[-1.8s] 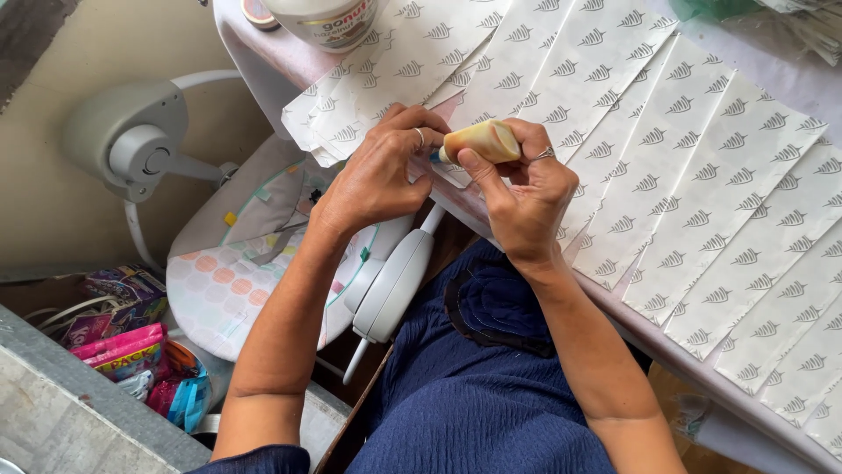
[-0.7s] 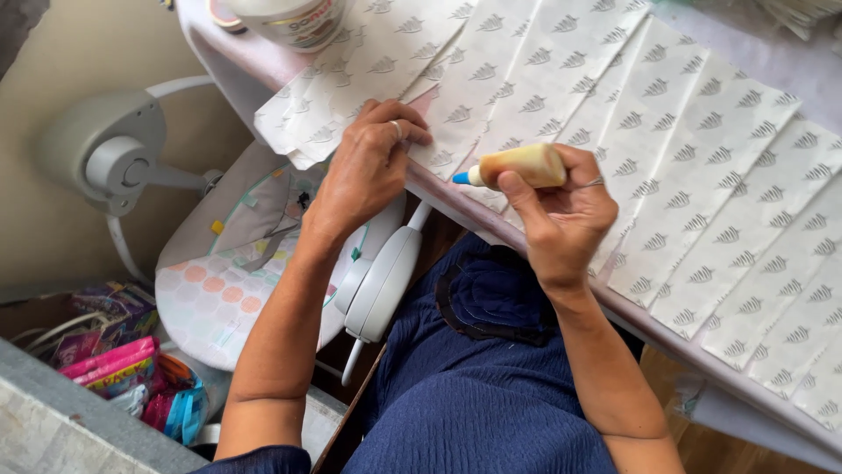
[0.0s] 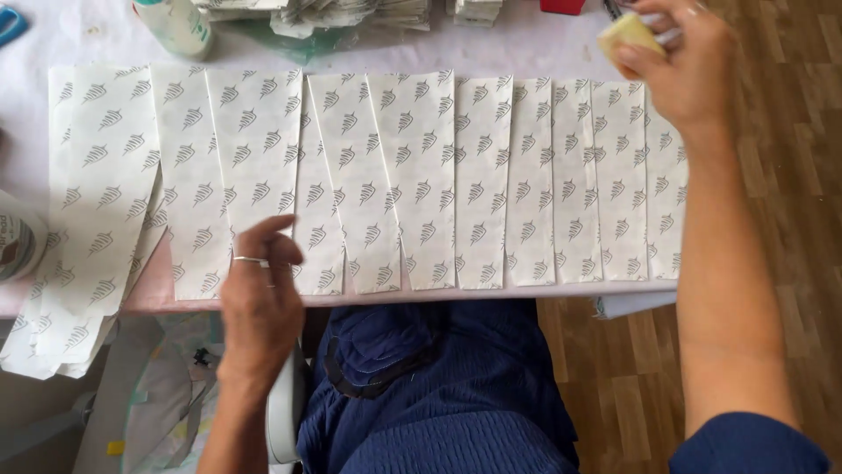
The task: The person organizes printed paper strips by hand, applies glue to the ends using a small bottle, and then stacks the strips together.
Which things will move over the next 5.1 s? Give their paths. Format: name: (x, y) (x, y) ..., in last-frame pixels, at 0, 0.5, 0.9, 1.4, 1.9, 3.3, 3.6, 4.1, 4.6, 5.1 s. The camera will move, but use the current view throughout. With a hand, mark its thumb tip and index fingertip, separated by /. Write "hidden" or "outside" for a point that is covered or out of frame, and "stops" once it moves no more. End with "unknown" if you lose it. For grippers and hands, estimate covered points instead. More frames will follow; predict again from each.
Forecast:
small glue bottle with blue tip: (634, 39) (546, 42) stops
printed white paper strip: (664, 184) (664, 184) (664, 184) (664, 184) (664, 184) (664, 184) (664, 184) (664, 184) (664, 184) (699, 178)
left hand: (279, 246)/(289, 223) (522, 248)/(483, 263) (722, 303)/(702, 278) (716, 274)/(720, 261) (719, 280)/(709, 274) (698, 272)/(701, 266) (715, 271)/(710, 251) (697, 274)/(701, 255) (692, 273)/(707, 257) (674, 278)/(690, 273)
right hand: (619, 51)/(635, 13) (594, 59)/(619, 62) (738, 271)/(758, 234) (748, 268)/(751, 257) (754, 269)/(749, 269) (745, 259)/(769, 259) (748, 259)/(769, 262) (742, 258)/(771, 254) (756, 252)/(769, 253) (697, 277)/(704, 261)

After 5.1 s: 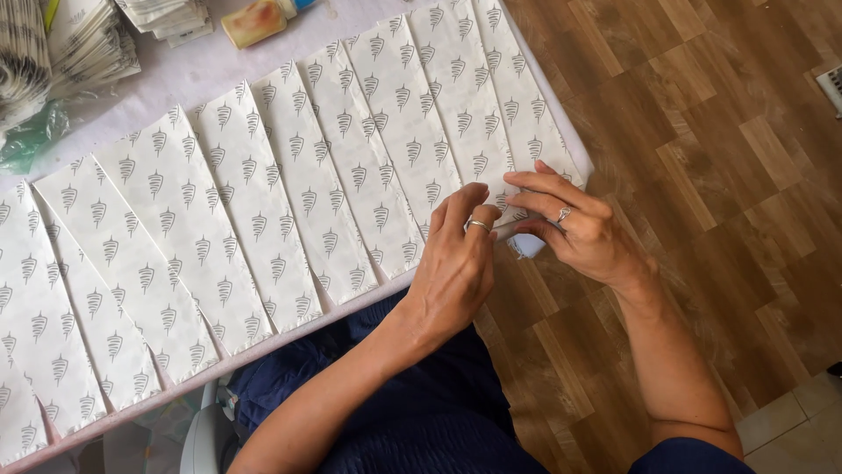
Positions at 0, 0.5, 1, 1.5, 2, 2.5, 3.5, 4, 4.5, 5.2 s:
left hand: (485, 231)/(496, 221) (502, 232)/(494, 228) (500, 226)/(492, 232) (492, 223)/(488, 227) (508, 212)/(492, 207) (493, 224)/(489, 214) (441, 257)/(437, 241) (444, 256)/(439, 267) (443, 253)/(434, 253) (446, 251)/(438, 237)
right hand: (505, 221)/(504, 202) (530, 217)/(529, 215) (523, 211)/(526, 214) (511, 203)/(530, 196) (512, 195)/(523, 196) (510, 193)/(523, 190) (460, 243)/(456, 232) (471, 238)/(472, 240) (451, 233)/(465, 225) (458, 223)/(465, 226)

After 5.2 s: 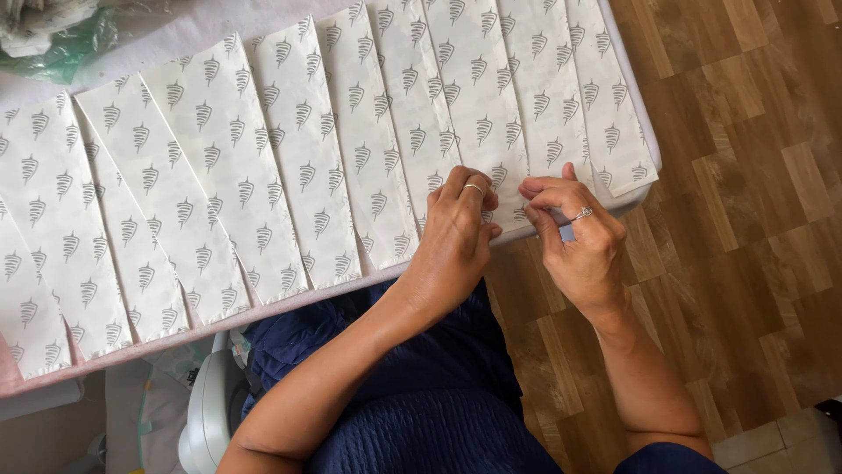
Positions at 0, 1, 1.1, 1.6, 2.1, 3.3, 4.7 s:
printed white paper strip: (418, 118) (418, 118) (418, 118) (423, 132) (423, 136) (418, 132) (404, 127)
left hand: (495, 231)/(492, 215) (494, 249)/(497, 229) (460, 248)/(459, 228) (433, 258)/(432, 254) (437, 244)/(427, 257) (434, 250)/(429, 233) (369, 278)/(364, 278)
right hand: (524, 203)/(531, 207) (529, 199)/(523, 196) (496, 225)/(492, 207) (471, 242)/(467, 233) (462, 232)/(473, 237) (437, 232)/(461, 217) (405, 263)/(404, 262)

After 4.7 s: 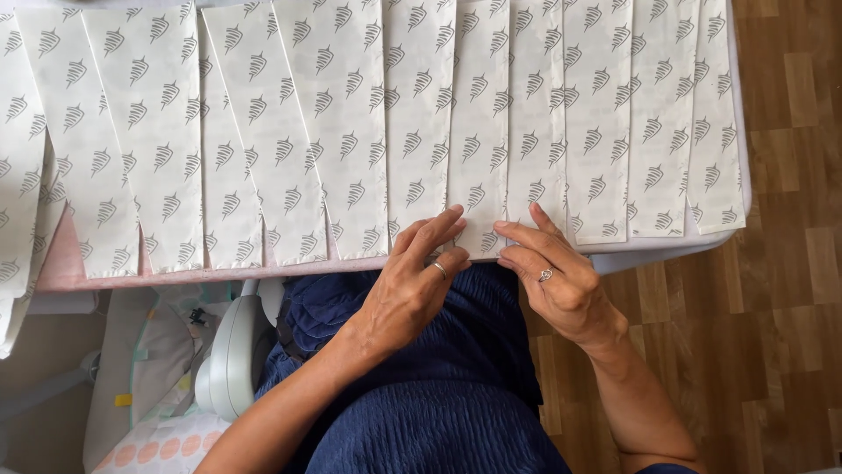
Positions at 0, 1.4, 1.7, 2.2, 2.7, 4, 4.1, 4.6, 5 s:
left hand: (464, 259)/(460, 257) (457, 247)/(458, 230) (449, 247)/(463, 234) (455, 243)/(461, 227) (399, 260)/(398, 240) (408, 257)/(397, 253) (400, 255)/(397, 250) (410, 253)/(399, 239) (404, 243)/(404, 239)
right hand: (499, 253)/(501, 251) (495, 232)/(499, 230) (495, 231)/(496, 227) (499, 233)/(495, 229) (474, 245)/(471, 228) (421, 246)/(435, 234) (436, 243)/(440, 237) stops

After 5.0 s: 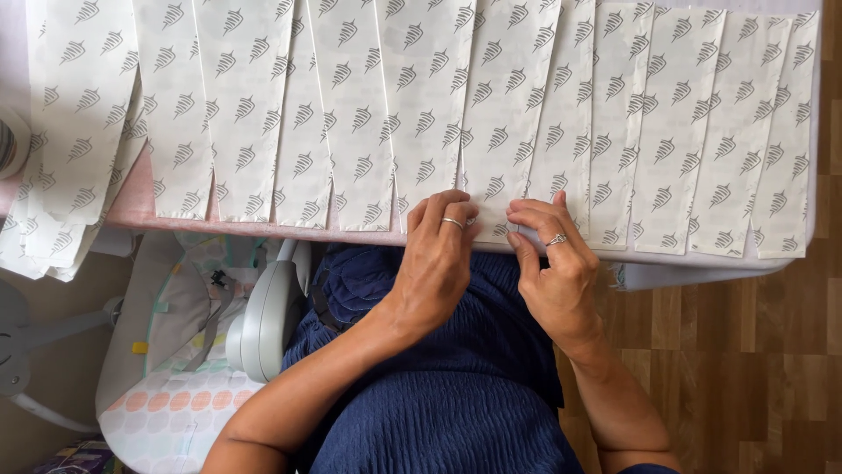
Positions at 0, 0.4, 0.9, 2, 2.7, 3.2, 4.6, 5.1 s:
printed white paper strip: (503, 118) (503, 115) (519, 108) (516, 116) stops
printed white paper strip: (425, 105) (425, 105) (422, 104) (440, 111) (439, 111) (441, 108) (460, 113) (480, 106)
printed white paper strip: (354, 111) (354, 111) (354, 111) (354, 111) (354, 111) (354, 111) (358, 94) (393, 111)
left hand: (471, 223)/(473, 219) (458, 238)/(478, 229) (406, 241)/(409, 220) (425, 233)/(413, 239) (413, 234)/(410, 227) (430, 225)/(420, 220) (420, 223)/(399, 185) (402, 248)/(397, 210)
right hand: (509, 227)/(510, 219) (510, 229)/(506, 218) (501, 231)/(501, 208) (451, 235)/(458, 241) (454, 223)/(452, 220) (438, 224)/(451, 215) (453, 232)/(450, 197) (410, 241)/(409, 216)

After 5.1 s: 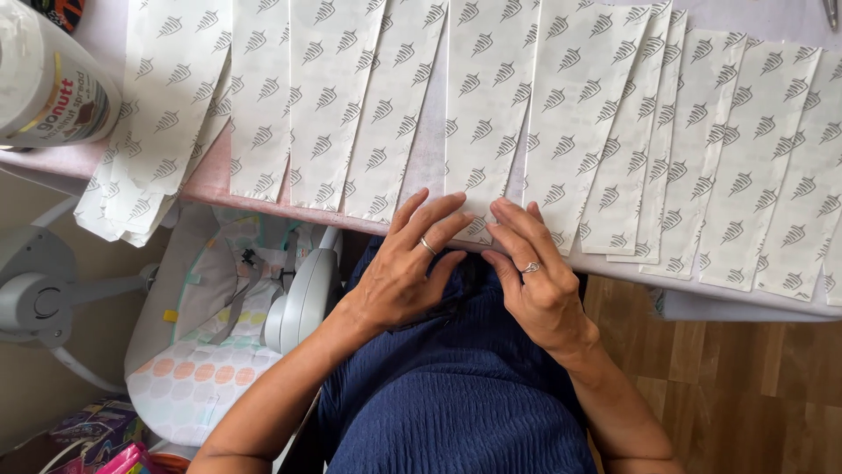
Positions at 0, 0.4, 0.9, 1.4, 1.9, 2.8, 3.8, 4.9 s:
printed white paper strip: (392, 105) (392, 105) (392, 105) (392, 105) (392, 105) (392, 97) (423, 119) (416, 118)
left hand: (469, 252)/(474, 214) (448, 243)/(451, 238) (453, 227)/(440, 235) (437, 224)/(437, 219) (446, 217)/(441, 209) (412, 200)/(406, 170) (407, 235)/(407, 229) (391, 214)/(395, 203)
right hand: (482, 246)/(487, 221) (483, 248)/(486, 240) (482, 232)/(490, 243) (484, 229)/(487, 220) (482, 224)/(487, 216) (488, 233)/(472, 210) (438, 239)/(441, 231) (439, 222)/(437, 210)

